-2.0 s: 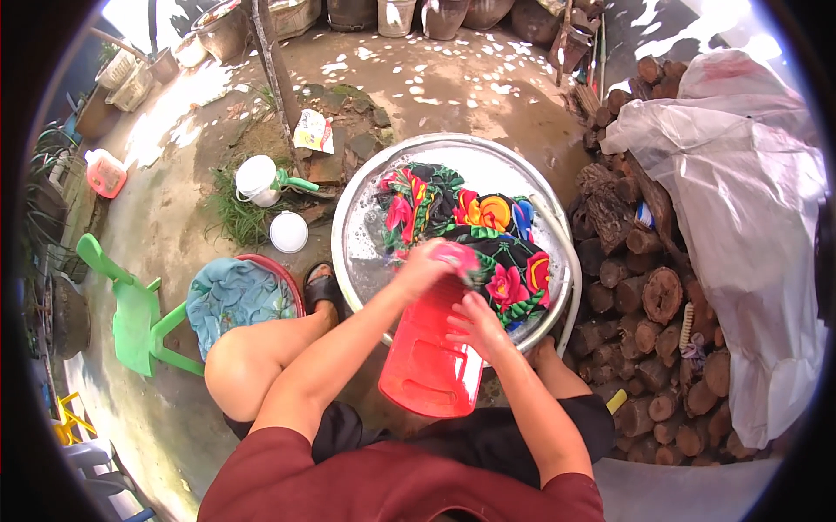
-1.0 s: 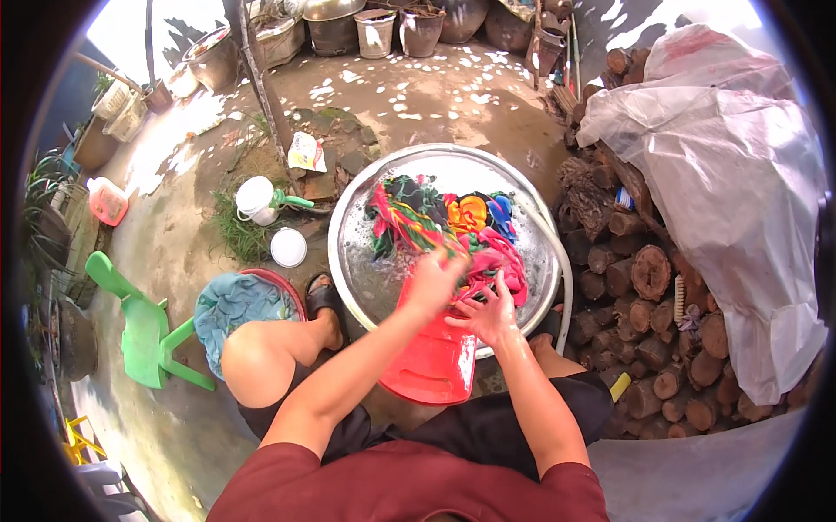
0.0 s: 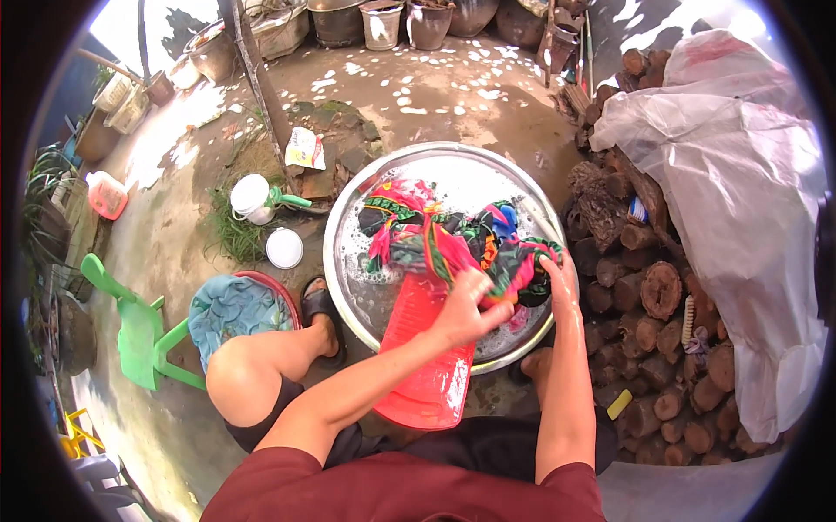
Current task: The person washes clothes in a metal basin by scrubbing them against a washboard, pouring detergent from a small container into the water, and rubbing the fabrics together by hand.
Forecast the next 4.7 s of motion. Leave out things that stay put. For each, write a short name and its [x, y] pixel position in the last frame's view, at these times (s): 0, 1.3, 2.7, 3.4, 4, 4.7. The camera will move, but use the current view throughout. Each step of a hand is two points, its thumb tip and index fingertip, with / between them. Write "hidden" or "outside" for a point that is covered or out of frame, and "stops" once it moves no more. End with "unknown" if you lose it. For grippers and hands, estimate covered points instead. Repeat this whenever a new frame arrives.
colorful floral cloth: [457, 248] [465, 248] hidden [477, 244] stops
red plastic washboard: [428, 346] [415, 349] [429, 335] [303, 234] [269, 228] [294, 232]
left hand: [508, 309]/[488, 290] [412, 308]/[403, 293] [387, 273]/[407, 232] [241, 242]/[256, 225] [234, 274]/[239, 258] [255, 299]/[251, 284]
right hand: [543, 258]/[547, 247] [523, 320]/[525, 301] [526, 258]/[493, 248] [428, 220]/[432, 202] [442, 317]/[439, 315] [459, 309]/[457, 310]

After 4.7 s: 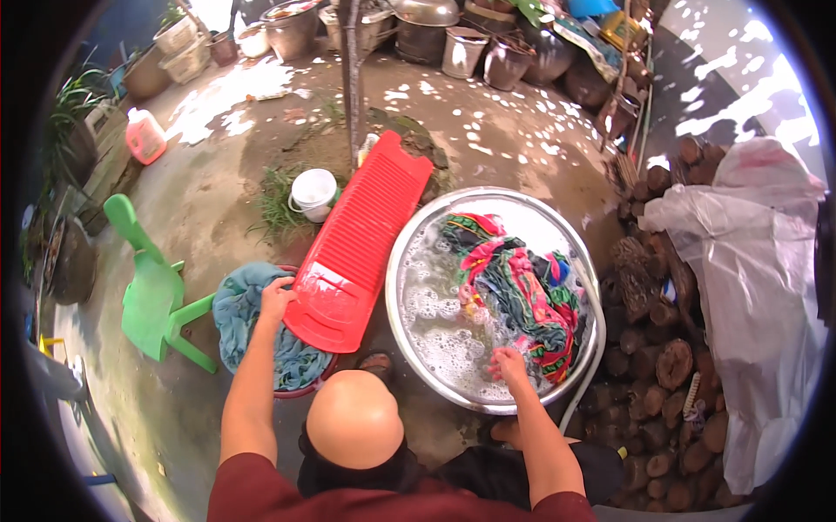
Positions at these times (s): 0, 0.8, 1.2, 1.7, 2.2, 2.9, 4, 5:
colorful floral cloth: [517, 290] [512, 308] [506, 310] [496, 314] [492, 313] [502, 311] [503, 304] [513, 317]
left hand: [295, 295]/[293, 278] [410, 301]/[417, 287] [453, 350]/[474, 327] [446, 383]/[454, 365] [464, 360]/[458, 350] [448, 334]/[443, 311] [440, 364]/[436, 359] [524, 320]/[524, 319]
right hand: [496, 350]/[492, 351] [475, 384]/[476, 377] [494, 372]/[496, 347] [484, 353]/[484, 333] [502, 372]/[495, 374] [586, 315]/[593, 290] [486, 356]/[492, 345] [516, 352]/[504, 350]

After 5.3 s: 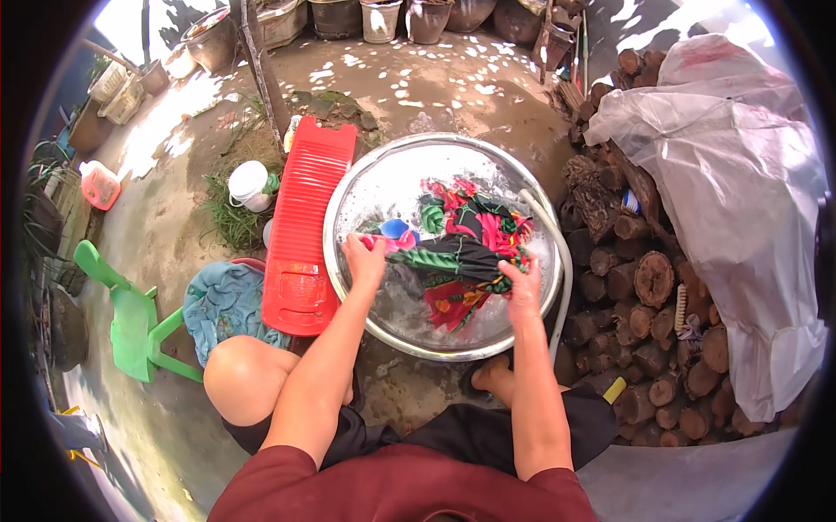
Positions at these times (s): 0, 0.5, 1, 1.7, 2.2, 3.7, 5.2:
colorful floral cloth: [460, 251] [449, 252] [449, 252] [449, 261] [436, 255] [446, 254] [448, 254]
left hand: [376, 240]/[364, 238] [423, 309]/[413, 292] [426, 283]/[423, 290] [471, 296]/[466, 291] [389, 250]/[390, 254] [414, 260]/[409, 271] [405, 292]/[408, 271]
right hand: [497, 266]/[513, 248] [451, 315]/[478, 296] [475, 256]/[475, 253] [482, 297]/[452, 310] [470, 269]/[468, 258] [485, 270]/[483, 258] [455, 297]/[459, 265]

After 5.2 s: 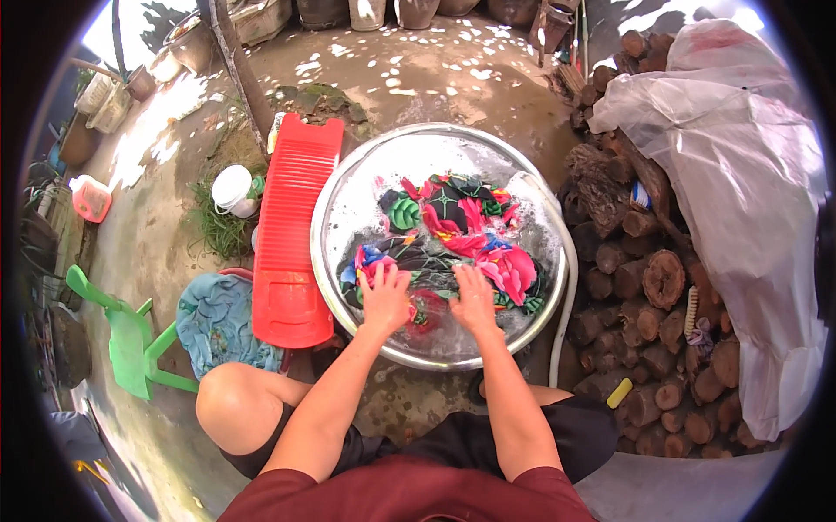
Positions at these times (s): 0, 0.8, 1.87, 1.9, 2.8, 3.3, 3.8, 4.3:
colorful floral cloth: [447, 254] [438, 262] [431, 271] [437, 274] [440, 262] [435, 260] [454, 270] [447, 266]
left hand: [401, 296]/[405, 274] [434, 291]/[437, 275] [412, 288]/[407, 285] [411, 271]/[409, 272] [415, 322]/[426, 289] [401, 320]/[396, 316] [452, 230]/[446, 219] [450, 327]/[435, 278]
right hand: [455, 300]/[459, 266] [475, 303]/[471, 282] [480, 285]/[481, 286] [491, 270]/[490, 271] [460, 324]/[468, 293] [444, 334]/[454, 333] [505, 232]/[506, 227] [455, 278]/[460, 265]

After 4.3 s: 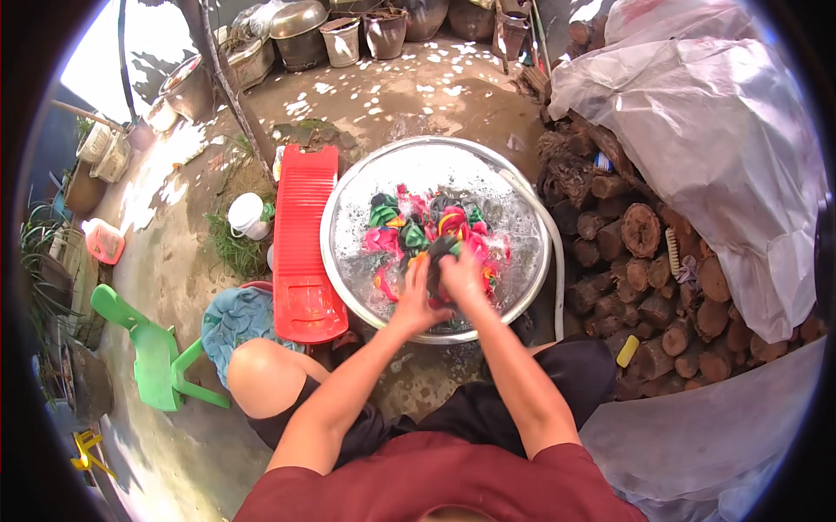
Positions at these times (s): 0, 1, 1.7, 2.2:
colorful floral cloth: [436, 248] [423, 255] stops
left hand: [448, 303]/[428, 261] [366, 271]/[344, 269] [411, 319]/[409, 314] [416, 251]/[412, 256]
right hand: [444, 256]/[448, 246] [409, 289]/[424, 267] [458, 308]/[457, 291] [456, 259]/[453, 260]

